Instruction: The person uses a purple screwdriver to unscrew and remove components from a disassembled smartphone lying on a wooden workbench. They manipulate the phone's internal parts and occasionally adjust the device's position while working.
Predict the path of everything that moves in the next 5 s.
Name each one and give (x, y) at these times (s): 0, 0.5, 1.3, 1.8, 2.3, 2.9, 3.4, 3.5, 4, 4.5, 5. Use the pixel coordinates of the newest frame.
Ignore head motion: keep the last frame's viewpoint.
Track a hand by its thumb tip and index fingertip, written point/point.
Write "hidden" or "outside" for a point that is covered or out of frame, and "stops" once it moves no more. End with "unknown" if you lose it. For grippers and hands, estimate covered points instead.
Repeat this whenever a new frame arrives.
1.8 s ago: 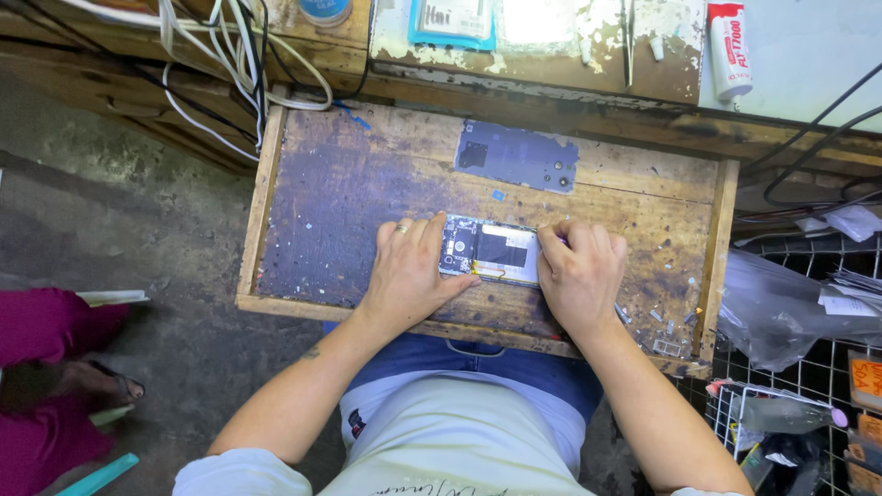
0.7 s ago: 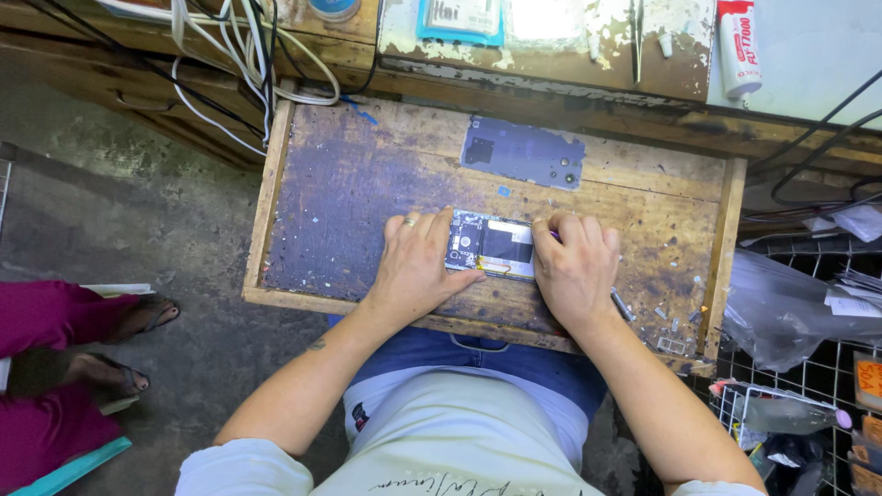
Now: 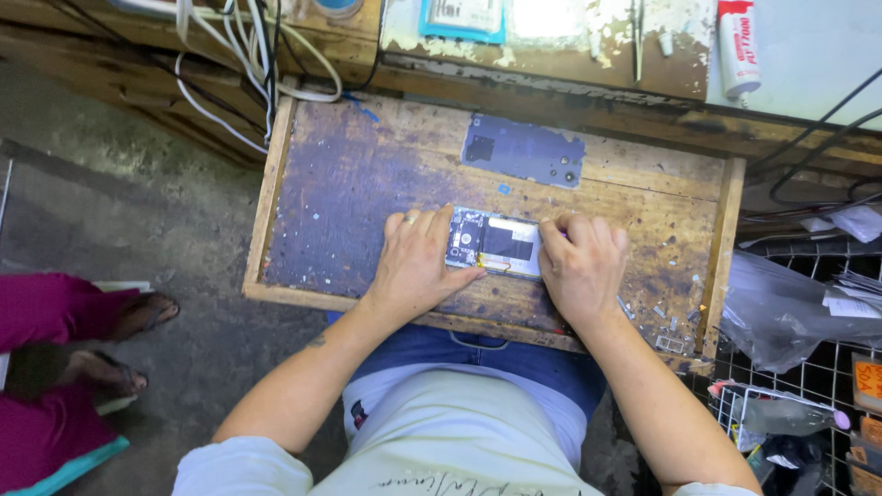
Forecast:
left hand: (481, 277)/(449, 207) (480, 277)/(449, 206) (481, 277)/(450, 207) (481, 270)/(447, 203) (522, 224)/(520, 225) (516, 221)/(512, 217) (405, 171)/(400, 166) (306, 161)/(306, 171) (368, 232)/(354, 200) (451, 271)/(439, 236) (452, 269)/(433, 238)
right hand: (545, 241)/(543, 224) (538, 238)/(532, 217) (536, 233)/(531, 219) (554, 239)/(553, 219) (547, 243)/(548, 222) (550, 240)/(548, 219) (553, 241)/(550, 218) (554, 239)/(550, 216) (544, 239)/(541, 222) (543, 235)/(536, 217) (533, 229)/(521, 214)

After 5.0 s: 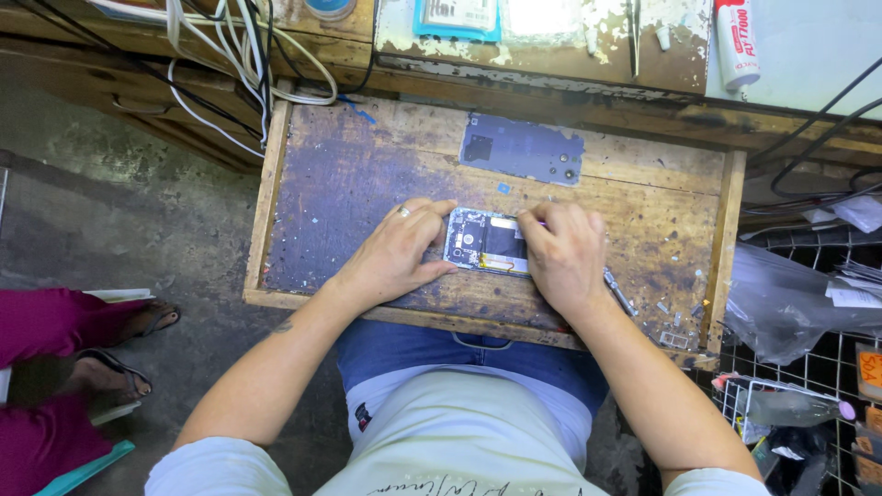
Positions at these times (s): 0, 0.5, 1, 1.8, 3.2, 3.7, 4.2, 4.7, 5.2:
purple screwdriver: (565, 234) (580, 236) (563, 234) (568, 237) (579, 237) stops

